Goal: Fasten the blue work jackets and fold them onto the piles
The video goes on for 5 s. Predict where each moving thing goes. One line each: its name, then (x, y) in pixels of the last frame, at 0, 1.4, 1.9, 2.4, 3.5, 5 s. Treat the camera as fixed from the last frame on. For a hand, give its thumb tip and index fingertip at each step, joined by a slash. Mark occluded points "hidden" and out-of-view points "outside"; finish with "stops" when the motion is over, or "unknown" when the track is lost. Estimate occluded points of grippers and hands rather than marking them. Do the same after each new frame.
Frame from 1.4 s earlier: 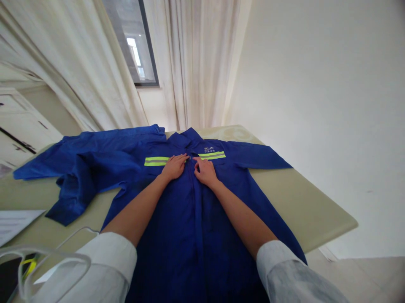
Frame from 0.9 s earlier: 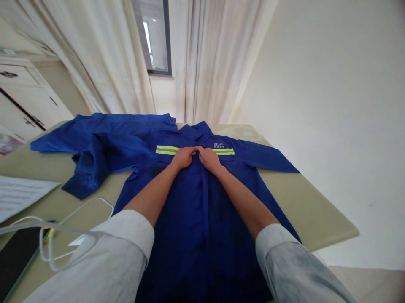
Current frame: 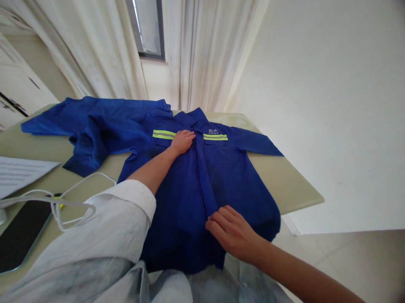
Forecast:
blue work jacket with reflective stripes: (200, 173) (208, 187) (207, 189) (210, 190) (209, 189) (200, 169)
left hand: (193, 140)/(198, 137) (207, 270)/(211, 261) (205, 280)/(219, 270) (209, 284)/(217, 282) (212, 281)/(215, 279) (187, 151)/(187, 142)
right hand: (208, 227)/(208, 229) (213, 285)/(214, 269) (214, 266)/(210, 256) (218, 279)/(214, 266) (219, 286)/(218, 277) (225, 140)/(227, 132)

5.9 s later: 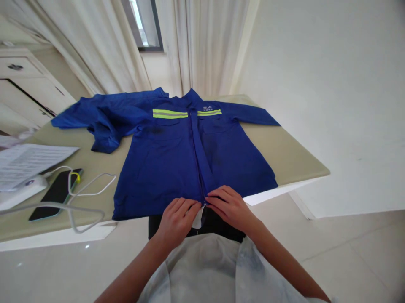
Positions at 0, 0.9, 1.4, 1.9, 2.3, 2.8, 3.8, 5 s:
left hand: (196, 211)/(202, 206) (185, 119)/(186, 117) (180, 104)/(177, 102) (182, 103)/(178, 100) (182, 104)/(177, 102) (177, 117)/(182, 117) (199, 167)/(200, 162) (204, 216)/(208, 213)
right hand: (208, 206)/(205, 203) (196, 127)/(199, 122) (193, 130)/(195, 127) (193, 131)/(195, 128) (193, 130)/(196, 128) (194, 130)/(195, 128) (196, 120)/(194, 115) (217, 213)/(211, 211)

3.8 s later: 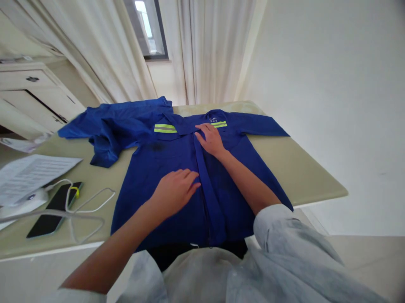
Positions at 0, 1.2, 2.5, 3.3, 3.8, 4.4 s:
blue work jacket with reflective stripes: (201, 167) (198, 168) (199, 171) (198, 170) (199, 171) (199, 176)
left hand: (198, 185)/(199, 179) (202, 243)/(206, 239) (204, 250)/(208, 247) (202, 250)/(209, 247) (203, 255)/(211, 252) (204, 257)/(211, 248)
right hand: (197, 132)/(195, 126) (217, 240)/(210, 239) (214, 246)/(212, 247) (213, 237)/(212, 239) (216, 242)/(215, 245) (212, 246)/(215, 240)

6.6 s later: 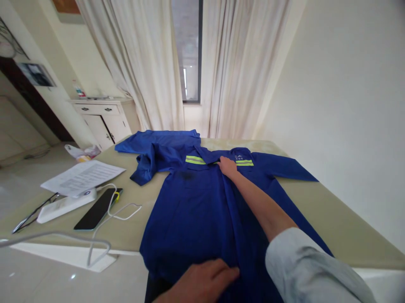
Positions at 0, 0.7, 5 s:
left hand: (232, 289)/(231, 279) (172, 129)/(171, 134) unknown
right hand: (219, 162)/(221, 161) (224, 172)/(225, 167) (252, 155)/(261, 148)

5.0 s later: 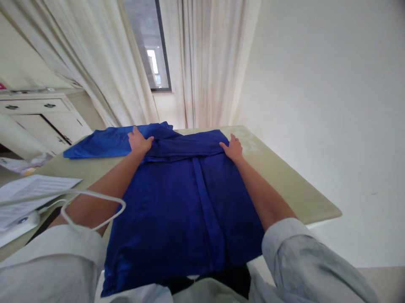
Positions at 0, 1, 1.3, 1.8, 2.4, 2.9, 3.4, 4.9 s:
blue work jacket with reflective stripes: (196, 189) (181, 213) (173, 219) (187, 209) (166, 215) (183, 180) (201, 177) (237, 150)
right hand: (223, 142)/(231, 134) (210, 288)/(201, 234) (255, 250)/(238, 224) (305, 254)/(296, 239) (293, 144)/(296, 124) (222, 162)/(226, 153) (243, 167)/(236, 153) (158, 136)/(166, 131)

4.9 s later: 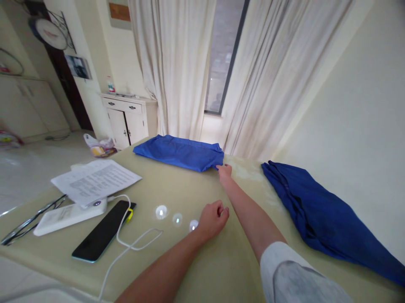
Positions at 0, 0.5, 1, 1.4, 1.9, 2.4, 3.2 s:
blue work jacket with flap pockets: (180, 153) (240, 200) (277, 281) (282, 234) (257, 301) (269, 284) (254, 240)
right hand: (215, 158)/(222, 155) (346, 195)/(353, 171) (365, 286)/(363, 260) (343, 229)/(354, 208) outside (323, 233)/(341, 234) (275, 204)/(282, 188)

